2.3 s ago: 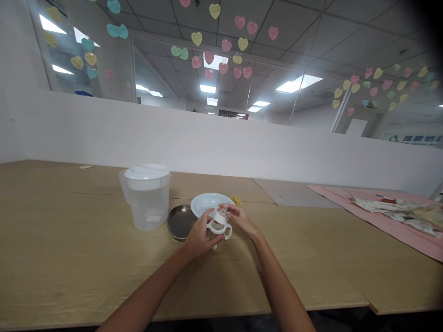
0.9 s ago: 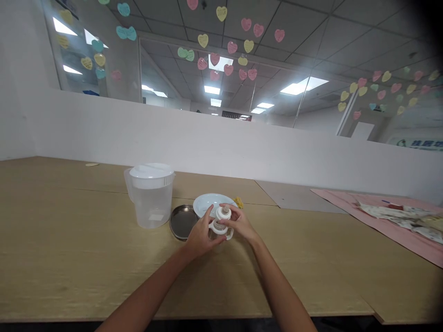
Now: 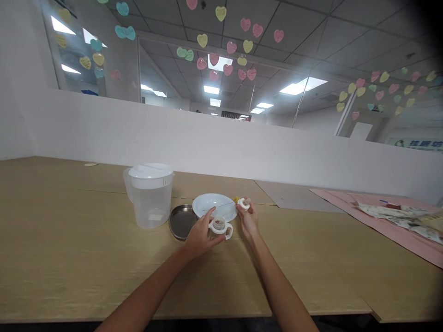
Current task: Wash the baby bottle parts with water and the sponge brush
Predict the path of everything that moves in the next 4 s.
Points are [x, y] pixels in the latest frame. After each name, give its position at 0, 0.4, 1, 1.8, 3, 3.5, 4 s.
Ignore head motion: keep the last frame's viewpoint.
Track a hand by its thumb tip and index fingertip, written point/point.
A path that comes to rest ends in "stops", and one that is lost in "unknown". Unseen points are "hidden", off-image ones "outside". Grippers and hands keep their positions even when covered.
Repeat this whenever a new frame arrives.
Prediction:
white bottle screw collar: [244, 205] [241, 205] [236, 205] [224, 211] [219, 213] stops

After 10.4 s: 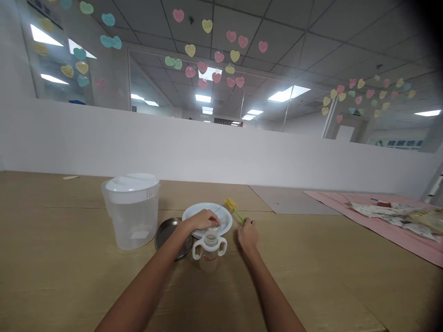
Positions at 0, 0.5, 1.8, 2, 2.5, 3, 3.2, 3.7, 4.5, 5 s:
yellow sponge brush with green handle: [232, 207] [238, 202] [225, 196] [226, 195] [237, 192] [219, 201] [216, 204] [210, 216] [217, 207] [219, 206]
bottle straw with white weight: hidden hidden [215, 203] [216, 202] [211, 197] [211, 194] [208, 190] [197, 188] [167, 231] [163, 233]
left hand: [216, 224]/[220, 226] [215, 227]/[217, 229] [218, 193]/[218, 202] [218, 190]/[218, 202] [214, 184]/[214, 187] [212, 183]/[215, 183] [209, 181]/[211, 181] [200, 175]/[203, 176] [174, 223]/[173, 225] [204, 224]/[204, 217]
right hand: [245, 228]/[243, 223] [249, 223]/[246, 220] [236, 217]/[231, 230] [237, 217]/[232, 231] [246, 216]/[238, 225] [237, 218]/[231, 228] [235, 219]/[231, 229] [233, 221]/[234, 231] [238, 218]/[237, 227] [239, 219]/[237, 227]

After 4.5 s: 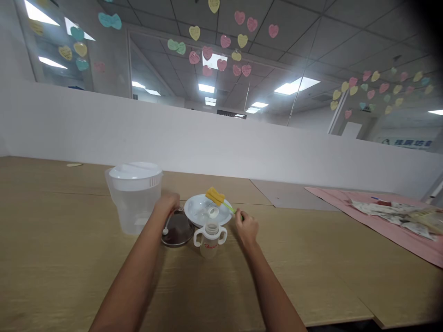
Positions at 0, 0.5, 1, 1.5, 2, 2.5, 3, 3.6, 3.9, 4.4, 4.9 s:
clear dome bottle cap: [201, 212] [202, 210] [204, 182] [217, 190] [215, 187] [213, 188] [205, 183] [208, 186] [215, 189] [222, 193] [222, 194]
left hand: [176, 212]/[175, 214] [205, 214]/[206, 207] [207, 182]/[203, 180] [219, 199]/[220, 183] [214, 193]/[216, 181] [212, 196]/[216, 183] [199, 186]/[207, 177] [208, 193]/[212, 181] [212, 195]/[213, 183] [219, 201]/[222, 186] [218, 202]/[222, 187]

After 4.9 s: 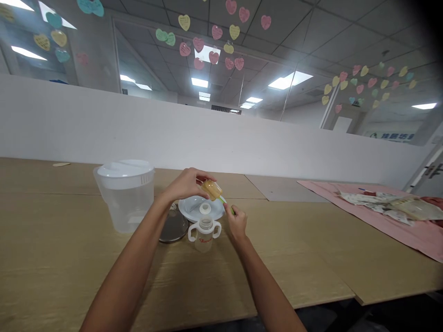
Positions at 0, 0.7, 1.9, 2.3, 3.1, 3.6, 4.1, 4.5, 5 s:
yellow sponge brush with green handle: [215, 191] [214, 190] [217, 188] [218, 187] [218, 187] [219, 187] [220, 184] [222, 182] [230, 181]
clear dome bottle cap: [212, 188] [207, 188] [169, 216] stops
clear silicone nipple: hidden hidden hidden hidden hidden [204, 204] [205, 182] [208, 179] [207, 178]
left hand: [210, 198]/[215, 182] [211, 197]/[217, 180] [179, 219]/[182, 209] [188, 203]/[196, 200] [200, 209]/[204, 210] [200, 208]/[202, 209] [206, 187]/[206, 183] [207, 184]/[207, 180] [206, 183]/[206, 179]
right hand: [225, 205]/[231, 218] [227, 203]/[233, 216] [231, 200]/[235, 217] [231, 200]/[233, 216] [232, 200]/[233, 215] [232, 200]/[232, 215] [234, 200]/[233, 213] [236, 200]/[234, 213] [240, 200]/[236, 212]

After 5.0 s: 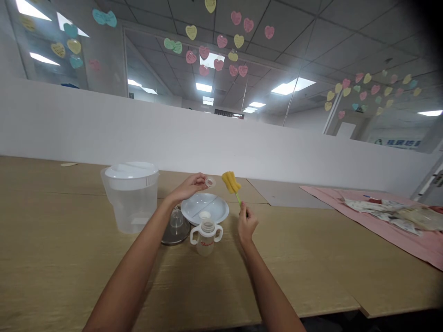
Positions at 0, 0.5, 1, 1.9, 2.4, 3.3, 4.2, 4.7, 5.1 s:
yellow sponge brush with green handle: [233, 184] [222, 188] [225, 186] [219, 190] [220, 190] [222, 185] [221, 186] [219, 190] [218, 191]
clear silicone nipple: [210, 182] [207, 185] [207, 188] [207, 188] [207, 186] [206, 184] [201, 186] [177, 211] hidden
left hand: [209, 186]/[209, 182] [207, 186]/[208, 184] [203, 186]/[209, 185] [201, 185]/[207, 186] [202, 185]/[207, 182] [205, 183]/[202, 185] [201, 186]/[200, 186] [172, 213]/[180, 213] unknown
right hand: [242, 204]/[238, 216] [237, 204]/[237, 218] [238, 204]/[236, 216] [233, 205]/[234, 219] [234, 205]/[235, 219] [238, 206]/[237, 215] [236, 204]/[236, 206] stops

